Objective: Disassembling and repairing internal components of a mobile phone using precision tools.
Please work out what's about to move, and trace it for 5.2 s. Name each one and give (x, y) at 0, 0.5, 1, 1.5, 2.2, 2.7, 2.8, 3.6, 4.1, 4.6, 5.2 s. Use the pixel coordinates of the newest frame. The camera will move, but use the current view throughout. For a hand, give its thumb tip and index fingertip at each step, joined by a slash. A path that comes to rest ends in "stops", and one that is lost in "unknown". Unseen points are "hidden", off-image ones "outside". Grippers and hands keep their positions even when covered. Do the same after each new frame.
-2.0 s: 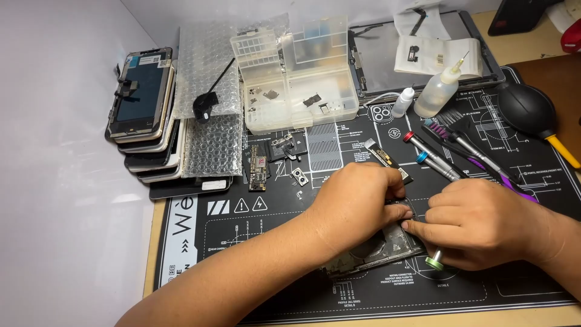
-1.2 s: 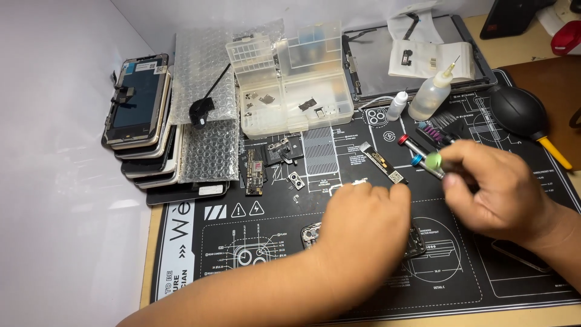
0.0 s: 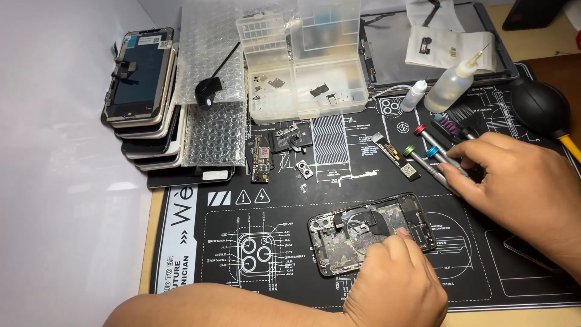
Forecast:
blue-capped precision screwdriver: (453, 166) (471, 144) (398, 137) (357, 127) (365, 126) (368, 128) (368, 128) (406, 130) (527, 159) (489, 200) (484, 200)
left hand: (414, 258)/(413, 234) (418, 264)/(414, 232) (421, 266)/(415, 231) (416, 258)/(411, 249) (420, 262)/(412, 230) (423, 263)/(411, 227) (422, 262)/(413, 229) (413, 255)/(410, 224) (405, 245)/(410, 220) stops
right hand: (445, 167)/(454, 158) (483, 138)/(477, 134) (417, 138)/(437, 90) (375, 127)/(396, 89) (376, 126)/(399, 88) (377, 126)/(399, 87) (376, 125)/(398, 86) (397, 137)/(434, 87) (458, 180)/(516, 130) (452, 220)/(489, 191) (448, 219)/(481, 189)

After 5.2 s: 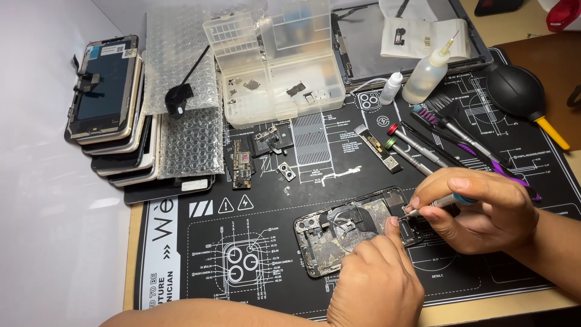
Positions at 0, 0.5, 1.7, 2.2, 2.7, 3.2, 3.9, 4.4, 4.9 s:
opened phone chassis: (357, 233) (356, 233) (355, 232) (355, 231) (358, 230) (358, 229) (362, 227) (359, 223) (366, 220)
blue-capped precision screwdriver: (434, 205) (434, 210) (427, 216) (425, 218) (424, 215) (424, 214) (432, 214) (488, 201) (443, 214)
left hand: (387, 243)/(394, 216) (390, 248)/(393, 216) (389, 248)/(393, 216) (388, 248)/(388, 215) (391, 252)/(387, 213) (396, 249)/(385, 213) (327, 177)/(321, 166) (411, 254)/(361, 204) (400, 231)/(355, 215)
right hand: (429, 213)/(456, 181) (427, 219)/(454, 191) (420, 225)/(438, 208) (432, 221)/(440, 208) (429, 225)/(437, 203) (427, 221)/(436, 203) (425, 223)/(440, 200) (470, 201)/(478, 184) (446, 211)/(421, 190)

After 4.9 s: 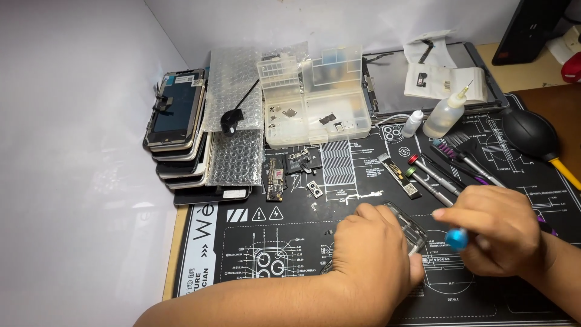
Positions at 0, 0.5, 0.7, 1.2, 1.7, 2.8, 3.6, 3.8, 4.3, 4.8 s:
opened phone chassis: (386, 241) (380, 259) (372, 260) (370, 248) (372, 248) (376, 242) stops
blue-capped precision screwdriver: (458, 236) (452, 286) (438, 294) (424, 275) (424, 270) (413, 249) (416, 239) (415, 239) (414, 240) (415, 232)
left hand: (418, 254)/(376, 235) (356, 208)/(362, 198) (337, 188)/(345, 191) (360, 199)/(346, 191) (355, 188)/(337, 180) (354, 179)/(356, 188) (348, 181)/(350, 192) (350, 183)/(354, 191) stops
right hand: (461, 233)/(439, 214) (415, 266)/(404, 248) (415, 272)/(396, 260) (415, 248)/(402, 246) (411, 244)/(407, 243) (414, 226)/(406, 230) (419, 215)/(397, 214) (419, 215)/(396, 214) (418, 217)/(395, 214) (417, 213)/(389, 202)

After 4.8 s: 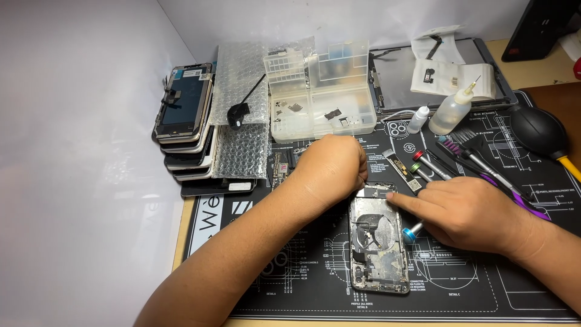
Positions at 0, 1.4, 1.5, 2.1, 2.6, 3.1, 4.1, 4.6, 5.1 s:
blue-capped precision screwdriver: (418, 227) (445, 251) (437, 262) (434, 263) (494, 181) (424, 131) (411, 127) stops
left hand: (350, 178)/(359, 187) (334, 175)/(350, 178) (335, 172)/(346, 176) (347, 170)/(346, 180) (378, 218)/(360, 194) (371, 210)/(353, 181) (372, 213)/(361, 182) stops
right hand: (420, 209)/(392, 197) (422, 234)/(421, 223) (414, 244)/(400, 230) (430, 235)/(402, 234) (490, 181)/(461, 181) (411, 135)/(409, 130) (404, 136)/(427, 97) stops

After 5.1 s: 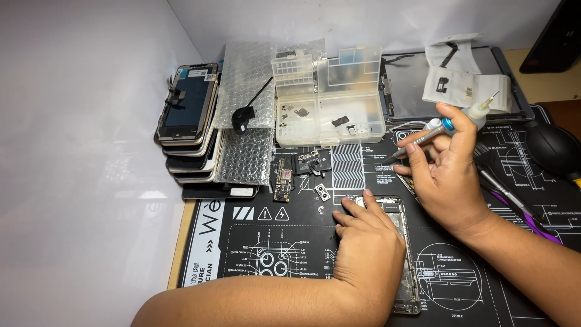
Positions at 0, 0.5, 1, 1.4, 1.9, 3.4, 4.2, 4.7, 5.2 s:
blue-capped precision screwdriver: (418, 143) (421, 146) (419, 146) (419, 146) (420, 146) (418, 176) (424, 166) stops
left hand: (373, 228)/(366, 196) (372, 229)/(364, 195) (370, 229)/(364, 195) (370, 229)/(364, 196) (369, 231)/(365, 196) (370, 229)/(365, 194) (362, 196)/(363, 198) (390, 201)/(383, 203) (391, 199)/(380, 202)
right hand: (409, 150)/(437, 111) (408, 149)/(434, 112) (407, 149)/(431, 111) (407, 148)/(430, 112) (408, 149)/(432, 111) (411, 186)/(426, 150) (415, 175)/(435, 131) (416, 171)/(437, 126) (411, 175)/(432, 131)

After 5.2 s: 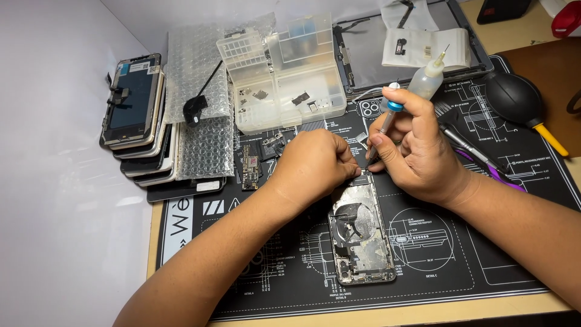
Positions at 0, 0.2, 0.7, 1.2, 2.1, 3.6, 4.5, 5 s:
blue-capped precision screwdriver: (380, 134) (378, 140) (375, 144) (373, 148) (372, 157) (381, 148) (361, 132) (365, 127)
left hand: (359, 171)/(348, 176) (359, 170)/(348, 175) (356, 171)/(347, 175) (357, 171)/(347, 174) (339, 176)/(338, 175) (330, 178)/(328, 173) (324, 183)/(312, 187) (325, 182)/(312, 186)
right hand: (373, 143)/(386, 95) (372, 149)/(381, 106) (370, 152)/(377, 111) (364, 160)/(372, 126) (368, 152)/(363, 130) (375, 154)/(382, 124) (355, 129)/(353, 120) (359, 129)/(357, 112)

